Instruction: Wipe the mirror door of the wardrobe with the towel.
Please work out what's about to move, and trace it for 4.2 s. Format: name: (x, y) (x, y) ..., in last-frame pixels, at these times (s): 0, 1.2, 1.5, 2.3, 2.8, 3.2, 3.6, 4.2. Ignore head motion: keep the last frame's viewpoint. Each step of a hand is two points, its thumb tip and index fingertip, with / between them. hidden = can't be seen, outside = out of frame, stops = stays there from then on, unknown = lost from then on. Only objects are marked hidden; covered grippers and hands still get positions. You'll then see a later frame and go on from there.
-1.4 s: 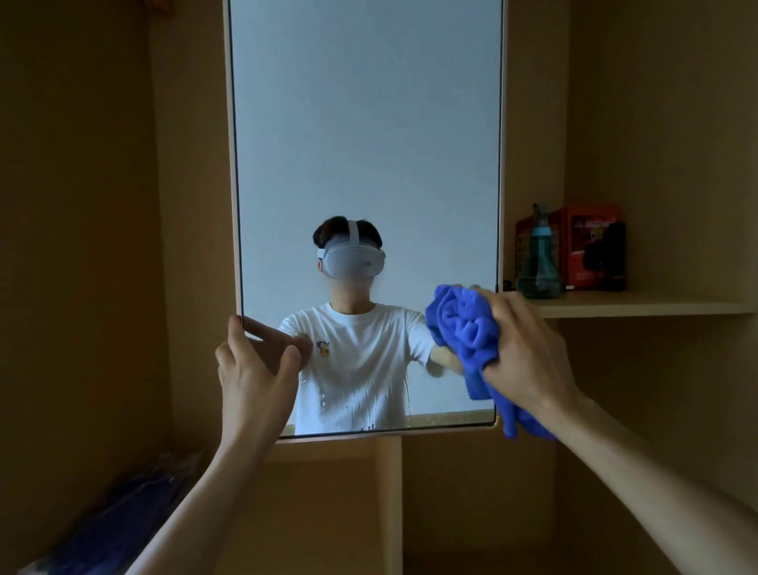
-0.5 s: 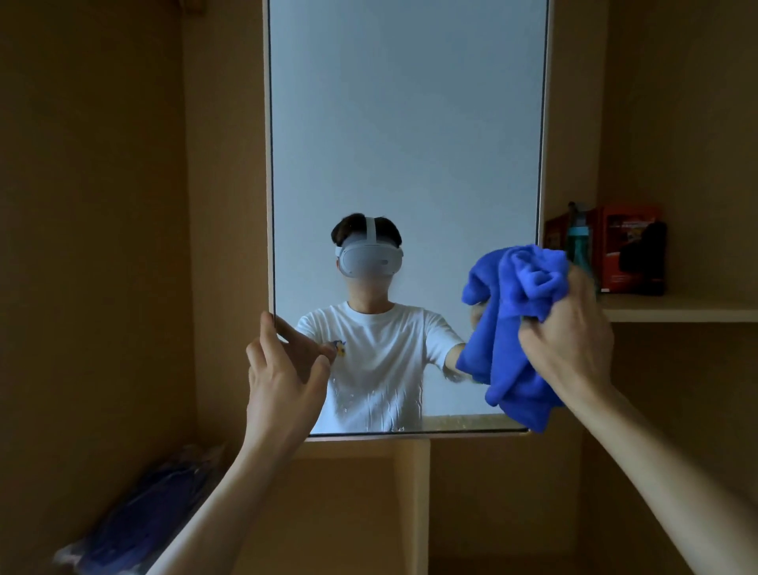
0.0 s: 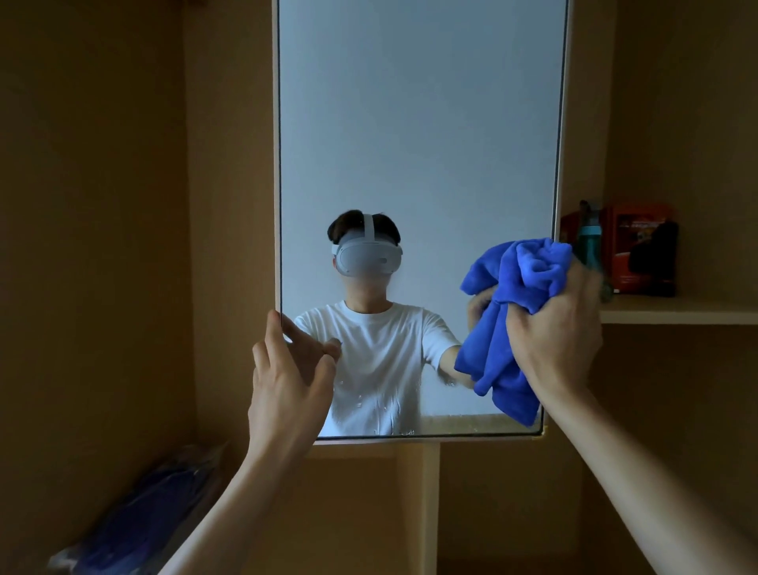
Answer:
blue towel: (521, 318) (302, 318) (385, 303) (535, 309) (443, 313) (337, 322) (286, 350) (309, 390)
framed mirror door: (418, 180) (416, 195) (422, 196) (417, 185) (418, 189) (416, 196) (421, 207) (412, 227)
left hand: (324, 355)/(272, 307) (273, 334)/(296, 311) (287, 341)/(270, 308) (289, 355)/(268, 313) (278, 352)/(270, 313) (261, 350)/(272, 318) (249, 351)/(288, 344) (228, 354)/(286, 349)
right hand: (513, 285)/(538, 264) (300, 299)/(321, 261) (386, 294)/(407, 251) (534, 282)/(565, 253) (446, 300)/(467, 264) (341, 318)/(352, 273) (295, 345)/(297, 303) (318, 389)/(297, 355)

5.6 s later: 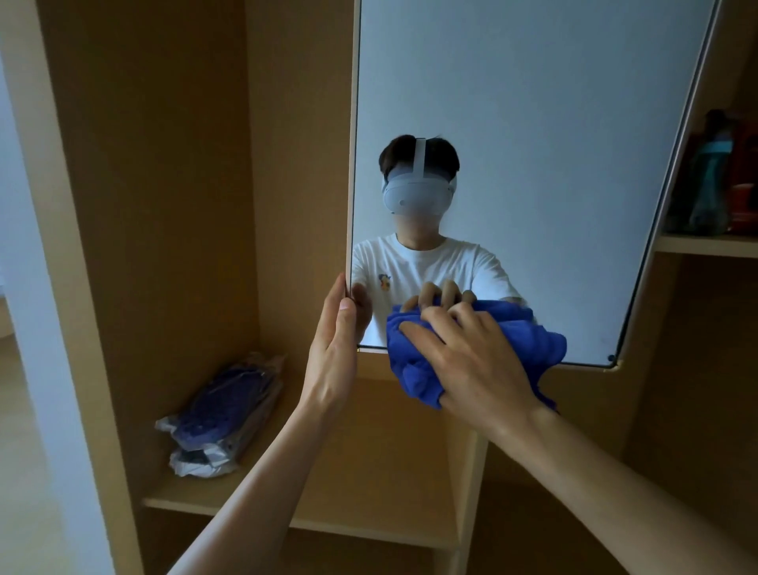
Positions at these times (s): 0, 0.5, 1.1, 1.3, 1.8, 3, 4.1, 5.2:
blue towel: (441, 358) (444, 319) (425, 354) (453, 336) (504, 329) (540, 375) (584, 372) (567, 339)
framed mirror door: (521, 136) (521, 131) (526, 141) (525, 136) (516, 137) (509, 137) (505, 130) (507, 141)
left hand: (346, 301)/(346, 279) (355, 305)/(342, 275) (360, 304)/(341, 276) (375, 307)/(339, 279) (396, 325)/(338, 288) (409, 341)/(340, 296) (406, 340)/(342, 296) (402, 349)/(343, 298)
right hand: (445, 369)/(413, 330) (451, 319)/(427, 288) (411, 365)/(389, 333) (457, 342)/(426, 303) (508, 331)/(477, 295) (536, 377)/(510, 342) (574, 376)/(569, 338) (562, 317)/(572, 314)

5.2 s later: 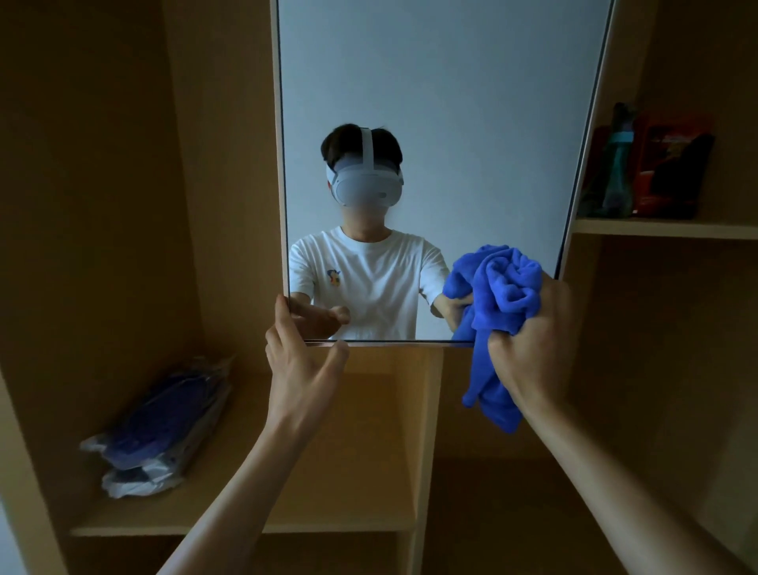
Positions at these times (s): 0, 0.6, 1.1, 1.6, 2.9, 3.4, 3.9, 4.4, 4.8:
blue towel: (500, 318) (328, 326) (312, 331) (485, 317) (349, 324) (302, 350) (322, 344) (355, 108) outside
framed mirror door: (436, 128) (442, 128) (447, 130) (442, 119) (441, 116) (444, 119) (448, 96) outside outside
left hand: (345, 340)/(282, 292) (275, 308)/(288, 290) (275, 308)/(308, 297) (275, 310)/(288, 294) (267, 316)/(282, 291) (256, 310)/(311, 301) (268, 268)/(305, 292) (288, 30)/(292, 25) outside
right hand: (495, 298)/(504, 294) (326, 313)/(342, 286) (307, 321)/(322, 287) (471, 290)/(489, 280) (357, 307)/(362, 286) (289, 336)/(299, 303) (309, 346)/(308, 316) (353, 118)/(344, 83) outside

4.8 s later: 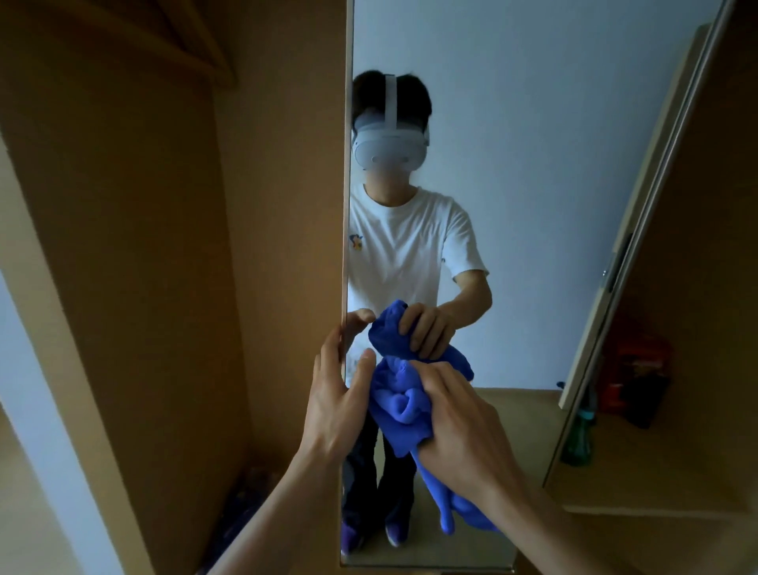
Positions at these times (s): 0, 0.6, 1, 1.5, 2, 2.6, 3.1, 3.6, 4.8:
blue towel: (410, 417) (477, 251) (587, 68) outside outside outside outside outside outside
framed mirror door: (491, 273) (491, 250) (503, 212) (506, 161) (512, 147) (530, 139) (538, 125) (531, 111) (524, 127)
left hand: (366, 352)/(361, 317) (390, 191)/(363, 170) outside outside outside outside outside outside outside
right hand: (408, 416)/(399, 381) (463, 231)/(460, 207) (566, 21)/(577, 6) outside outside outside outside outside outside

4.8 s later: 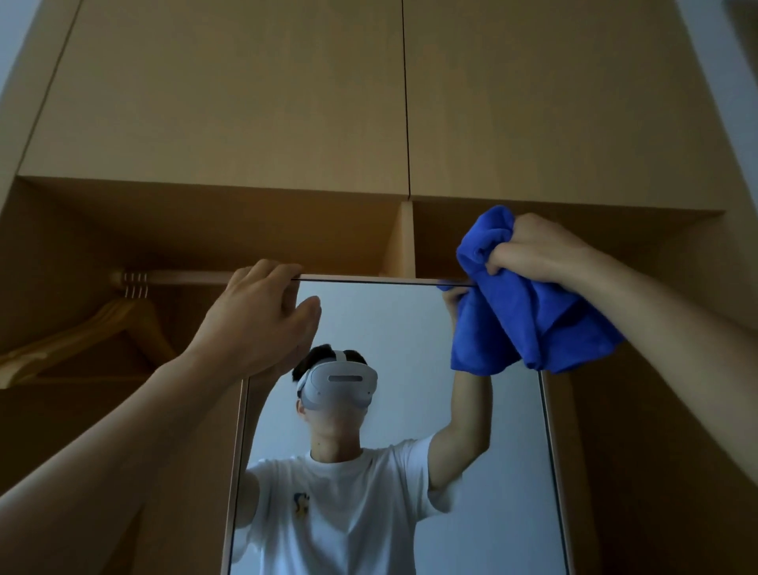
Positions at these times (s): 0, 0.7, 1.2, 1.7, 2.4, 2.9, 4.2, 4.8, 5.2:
blue towel: (527, 302) (418, 309) (502, 315) (341, 311) (393, 313) (301, 320) (263, 400) (271, 373) (252, 488)
framed mirror door: (397, 472) (393, 472) (394, 481) (394, 486) (395, 494) (391, 498) (395, 540) (393, 565) outside
left hand: (316, 294)/(299, 263) (311, 300)/(300, 266) (310, 302)/(301, 264) (301, 306)/(287, 292) (291, 350)/(260, 280) (280, 391)/(259, 334) (258, 530)/(251, 473) outside/(247, 553) outside
right hand: (485, 270)/(496, 262) (389, 263)/(396, 246) (471, 269)/(479, 261) (314, 261)/(321, 236) (363, 265)/(372, 249) (273, 277)/(258, 252) (239, 379)/(217, 351) (249, 347)/(226, 311) (236, 484)/(215, 460)

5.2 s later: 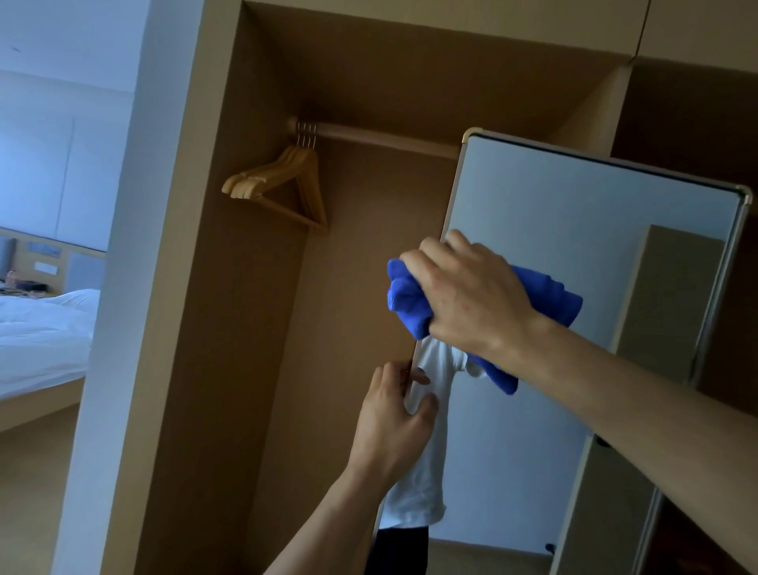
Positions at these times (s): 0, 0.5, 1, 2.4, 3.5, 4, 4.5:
blue towel: (450, 306) (443, 335) (440, 348) (405, 501) (396, 557) (409, 553) outside
framed mirror door: (551, 397) (553, 414) (547, 413) (525, 412) (513, 433) (520, 441) (522, 461)
left hand: (429, 395)/(427, 374) (423, 426)/(420, 402) (414, 456)/(416, 431) (418, 565)/(401, 505) outside/(390, 566) outside outside
right hand: (437, 300)/(424, 279) (433, 326)/(422, 302) (432, 336)/(420, 312) (401, 492)/(380, 462) (389, 552)/(367, 505) (393, 546)/(376, 495) outside

